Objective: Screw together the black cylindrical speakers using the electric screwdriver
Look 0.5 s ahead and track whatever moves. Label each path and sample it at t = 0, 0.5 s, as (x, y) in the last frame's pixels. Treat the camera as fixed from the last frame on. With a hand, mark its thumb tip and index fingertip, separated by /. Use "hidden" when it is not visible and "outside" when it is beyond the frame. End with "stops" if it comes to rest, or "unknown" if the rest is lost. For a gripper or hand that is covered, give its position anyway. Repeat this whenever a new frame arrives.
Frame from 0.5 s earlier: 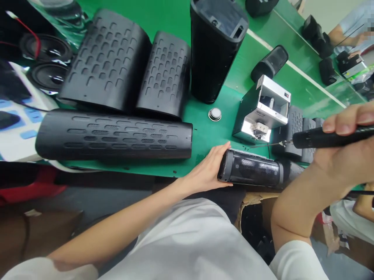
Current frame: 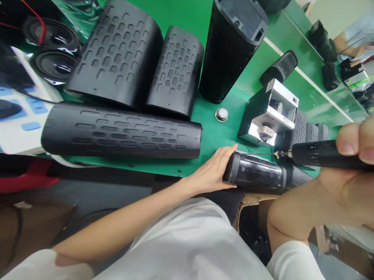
black electric screwdriver: (339, 154) (309, 140)
right hand: outside (294, 126)/(328, 115)

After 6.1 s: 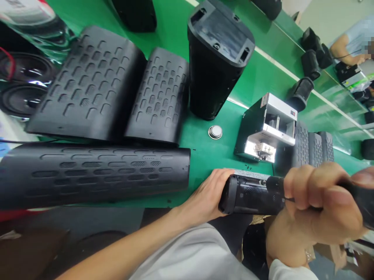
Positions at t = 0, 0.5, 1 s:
black electric screwdriver: (324, 194) (340, 199) outside
right hand: (314, 184)/(338, 192) (309, 176)/(345, 178) outside

